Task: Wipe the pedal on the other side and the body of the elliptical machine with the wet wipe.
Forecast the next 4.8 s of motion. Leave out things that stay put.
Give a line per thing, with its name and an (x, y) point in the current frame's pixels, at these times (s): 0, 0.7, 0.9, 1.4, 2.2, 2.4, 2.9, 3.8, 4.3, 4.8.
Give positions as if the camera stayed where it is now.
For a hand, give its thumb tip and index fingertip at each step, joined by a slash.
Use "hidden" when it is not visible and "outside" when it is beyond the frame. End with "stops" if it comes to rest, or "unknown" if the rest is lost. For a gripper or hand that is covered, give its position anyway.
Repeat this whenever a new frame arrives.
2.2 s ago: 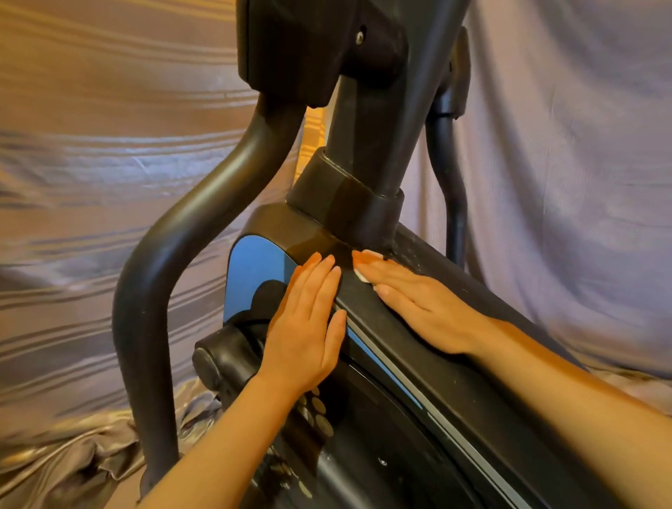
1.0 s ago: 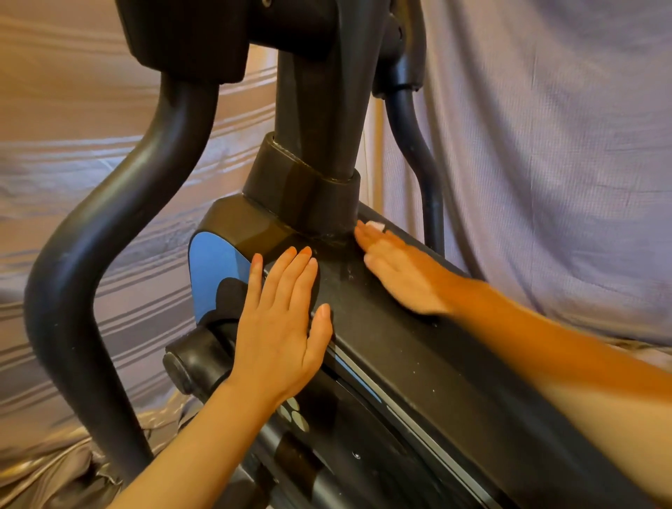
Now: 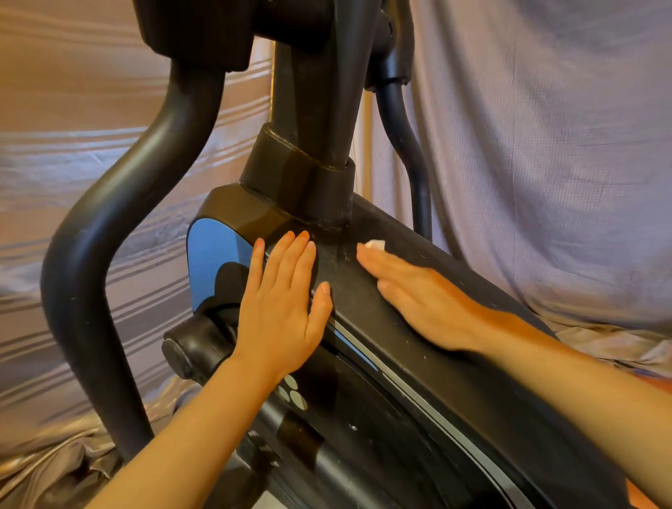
white wet wipe: (375, 247) (403, 275) (350, 225) (420, 263) (449, 312) (439, 331) (407, 339) (323, 450) (304, 416) (290, 391)
left hand: (324, 276)/(311, 244) (326, 280)/(315, 240) (326, 279)/(299, 225) (349, 293)/(322, 246) (375, 308)/(334, 253) (375, 306)/(333, 255) (351, 313)/(344, 262) (260, 447)/(258, 395) (226, 402)/(244, 363) (242, 400)/(246, 362)
right hand: (382, 279)/(363, 244) (404, 278)/(380, 251) (352, 252)/(336, 223) (415, 281)/(401, 249) (443, 304)/(427, 288) (446, 383)/(417, 337) (420, 407)/(389, 356) (327, 490)/(315, 439) (261, 429)/(260, 385) (264, 444)/(282, 390)

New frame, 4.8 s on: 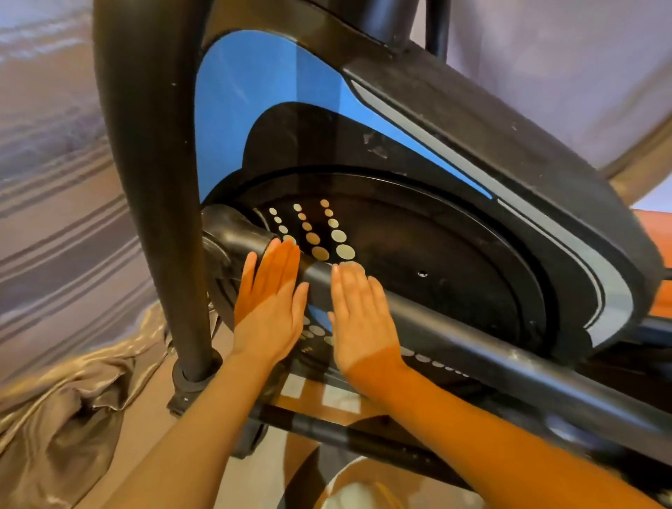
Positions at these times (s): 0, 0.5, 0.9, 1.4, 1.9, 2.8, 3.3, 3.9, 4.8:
white wet wipe: (348, 264) (357, 297) (364, 324) (418, 353) (491, 383) (506, 394) (552, 403) (534, 489) hidden
left hand: (302, 280)/(291, 245) (317, 285)/(314, 254) (319, 283)/(315, 255) (319, 285)/(313, 254) (368, 312)/(352, 271) (464, 353)/(453, 315) (464, 352)/(455, 314) (448, 401)/(450, 357) (360, 449)/(357, 412)
right hand: (329, 319)/(342, 264) (364, 322)/(353, 276) (368, 313)/(363, 279) (401, 378)/(410, 302) (511, 380)/(489, 340) (507, 416)/(524, 356) (554, 405)/(571, 369) (531, 488)/(516, 425) outside/(440, 463)

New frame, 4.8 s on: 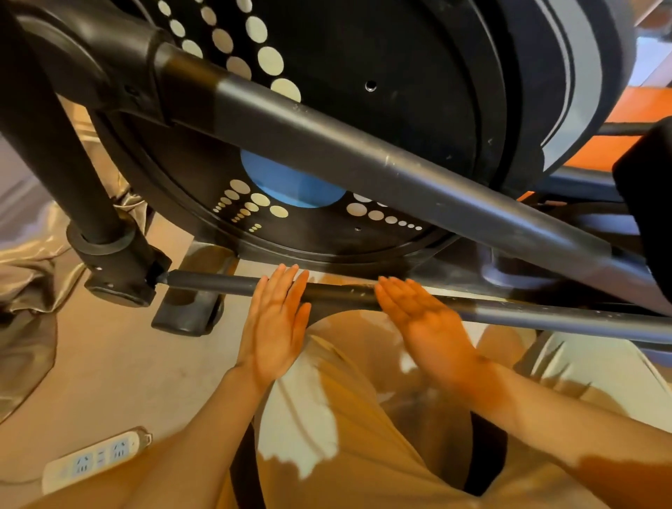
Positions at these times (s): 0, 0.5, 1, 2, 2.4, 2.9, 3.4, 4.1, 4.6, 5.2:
white wet wipe: hidden hidden (378, 313) (423, 328) hidden hidden hidden hidden hidden outside
left hand: (310, 298)/(305, 268) (304, 298)/(291, 268) (294, 294)/(295, 273) (313, 292)/(294, 272) (347, 292)/(334, 290) (397, 293)/(379, 284) (392, 299)/(378, 283) (470, 313)/(454, 283) (476, 308)/(453, 287) (619, 320)/(589, 274)
right hand: (414, 353)/(388, 299) (434, 361)/(392, 297) (405, 340)/(368, 291) (439, 328)/(422, 284) (381, 323)/(370, 273) (426, 336)/(430, 295) (425, 340)/(414, 293) (519, 335)/(539, 297) (504, 336)/(498, 297) outside

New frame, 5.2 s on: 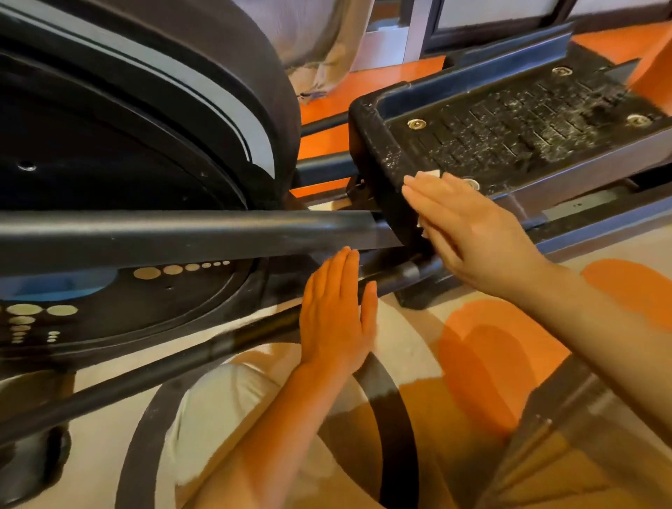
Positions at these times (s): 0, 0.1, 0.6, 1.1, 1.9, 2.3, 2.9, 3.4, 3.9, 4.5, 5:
white wet wipe: (427, 189) (425, 176) (414, 176) (394, 152) (413, 159) (378, 131) (384, 132) (387, 140) (412, 109) (433, 100) (479, 81)
left hand: (372, 280)/(350, 247) (391, 270)/(368, 238) (396, 256)/(382, 244) (391, 254)/(371, 246) (449, 194)/(416, 180) (447, 193)/(415, 177) (444, 193)/(418, 175) (450, 190)/(420, 171) (450, 184)/(419, 166) (468, 158)/(414, 130) (484, 149)/(418, 120)
right hand: (429, 220)/(406, 186) (420, 215)/(404, 183) (445, 206)/(402, 193) (421, 175)/(378, 172) (408, 149)/(365, 151) (377, 119)/(347, 120) (378, 117)/(347, 103) (381, 128)/(350, 122) (428, 91)/(399, 59) (458, 105)/(442, 78) (493, 64)/(472, 38)

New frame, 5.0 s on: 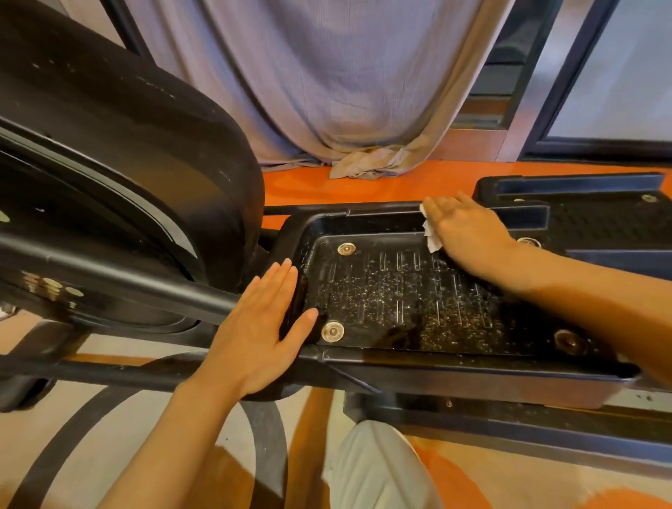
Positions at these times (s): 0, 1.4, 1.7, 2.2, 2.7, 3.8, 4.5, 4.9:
white wet wipe: (430, 230) (445, 213) (472, 234) (395, 227) (466, 228) (329, 217) (336, 207) (325, 240)
left hand: (312, 312)/(296, 257) (317, 315)/(301, 261) (315, 312)/(301, 262) (319, 299)/(306, 254) (318, 300)/(305, 256) (314, 300)/(300, 253) (306, 300)/(288, 252) (304, 300)/(288, 254)
right hand: (447, 218)/(432, 188) (457, 227)/(438, 201) (476, 229)/(446, 205) (399, 222)/(388, 206) (490, 232)/(455, 205) (362, 234)/(330, 234) (332, 247)/(317, 216) (331, 248)/(327, 235)

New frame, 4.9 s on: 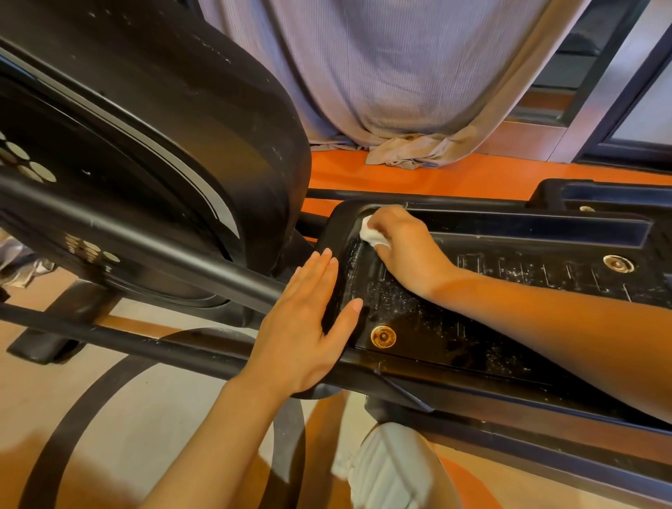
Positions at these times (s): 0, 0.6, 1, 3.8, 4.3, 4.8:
white wet wipe: (373, 233) (379, 236) (354, 240) hidden hidden (371, 276)
left hand: (360, 303)/(339, 246) (361, 301)/(341, 246) (358, 305)/(341, 246) (321, 306)/(330, 259) stops
right hand: (379, 243)/(375, 227) (382, 245)/(364, 235) (360, 235)/(355, 248) unknown

